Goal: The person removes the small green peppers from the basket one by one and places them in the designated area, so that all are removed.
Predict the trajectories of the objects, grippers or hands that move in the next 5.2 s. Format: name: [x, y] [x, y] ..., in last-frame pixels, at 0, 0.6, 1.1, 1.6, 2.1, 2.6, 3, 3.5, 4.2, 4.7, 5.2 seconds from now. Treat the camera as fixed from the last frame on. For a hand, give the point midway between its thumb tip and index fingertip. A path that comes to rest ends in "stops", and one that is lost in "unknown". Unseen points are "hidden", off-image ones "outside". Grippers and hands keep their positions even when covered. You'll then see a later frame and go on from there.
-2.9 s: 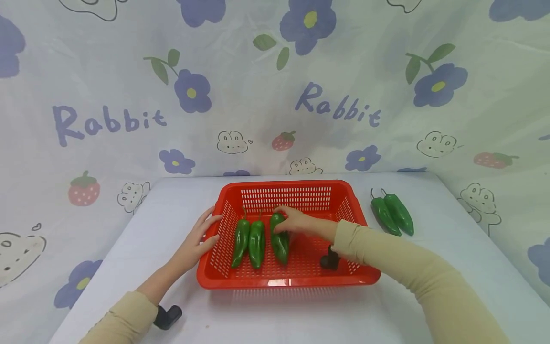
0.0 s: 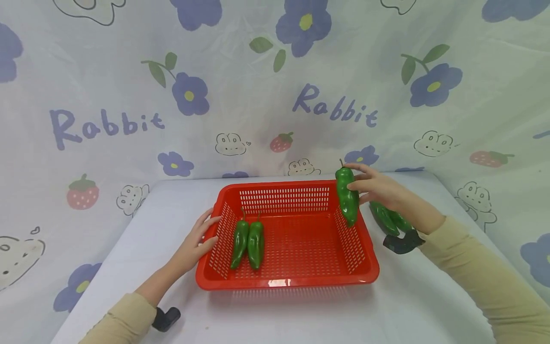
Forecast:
green pepper: [347, 195] [377, 187] [393, 180] [407, 184] [415, 194] [414, 198] [412, 202] [410, 206] [409, 209] stops
right hand: [338, 176] [371, 167] [390, 161] [403, 165] [408, 176] [406, 184] [405, 189] [405, 194] [403, 198] [405, 199] unknown

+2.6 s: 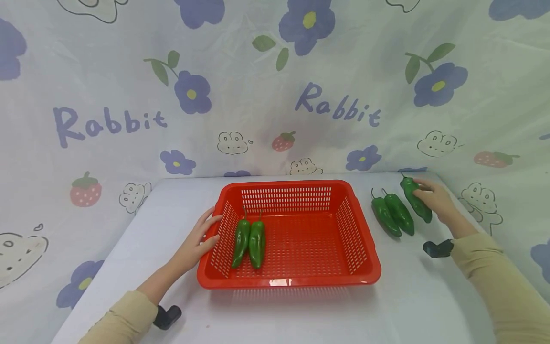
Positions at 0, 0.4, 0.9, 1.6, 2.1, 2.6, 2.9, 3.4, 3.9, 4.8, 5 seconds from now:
green pepper: [417, 199] [415, 203] [413, 206] [412, 210] stops
right hand: [409, 184] [408, 189] [408, 195] [406, 199] [407, 199] unknown

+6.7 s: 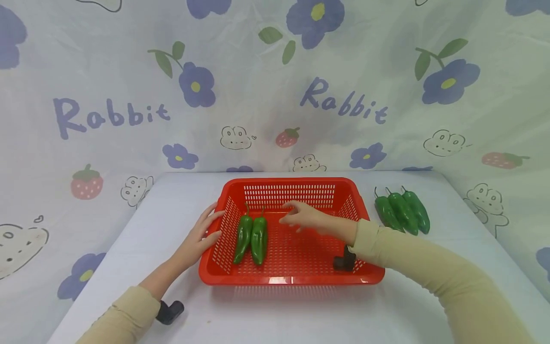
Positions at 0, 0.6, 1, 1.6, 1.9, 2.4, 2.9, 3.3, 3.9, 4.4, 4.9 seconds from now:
green pepper: [259, 240] [259, 240] [259, 240] [258, 241] [259, 240] [260, 241] [262, 239] [264, 233] [279, 213] [289, 204] [316, 204]
right hand: [272, 216] [258, 227] [251, 230] [246, 229] [246, 228] [246, 229] [247, 227] [251, 220] [267, 196] [278, 186] [305, 185]

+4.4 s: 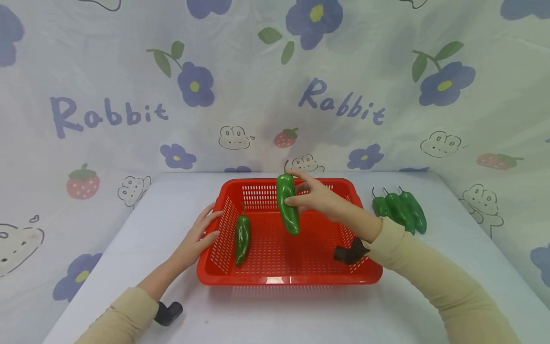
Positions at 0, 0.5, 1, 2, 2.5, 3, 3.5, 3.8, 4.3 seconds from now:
green pepper: [288, 204] [315, 204] [356, 207] [419, 226] [425, 238] [422, 251] [422, 259] stops
right hand: [277, 186] [303, 185] [343, 188] [411, 204] [417, 220] [411, 237] [411, 244] stops

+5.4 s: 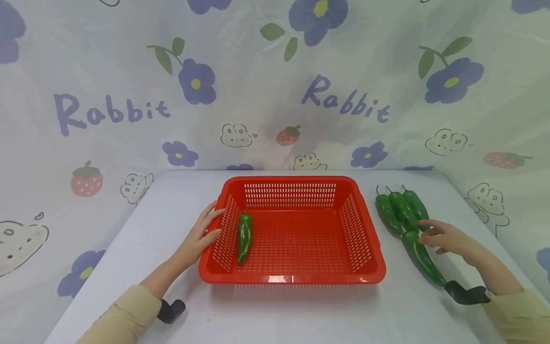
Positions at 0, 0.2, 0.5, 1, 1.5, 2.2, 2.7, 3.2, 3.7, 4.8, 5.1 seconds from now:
right hand: [413, 233] [410, 225] [404, 210] [368, 186] [319, 186] [281, 195] [260, 205] [245, 218] [239, 223] [231, 223] [230, 224]

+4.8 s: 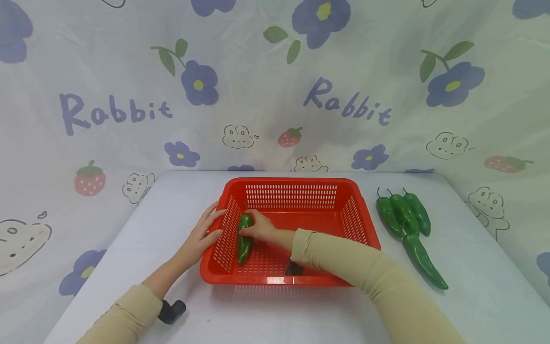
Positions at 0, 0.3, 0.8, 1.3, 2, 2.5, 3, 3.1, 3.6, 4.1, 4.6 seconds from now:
green pepper: [245, 238] [245, 238] [246, 238] [254, 232] [265, 213] [281, 194] [296, 189] [301, 189] [328, 191] [359, 196] [387, 201]
right hand: [232, 224] [231, 224] [230, 224] [239, 218] [253, 196] [271, 176] [288, 169] [293, 169] [320, 171] [351, 174] [380, 181]

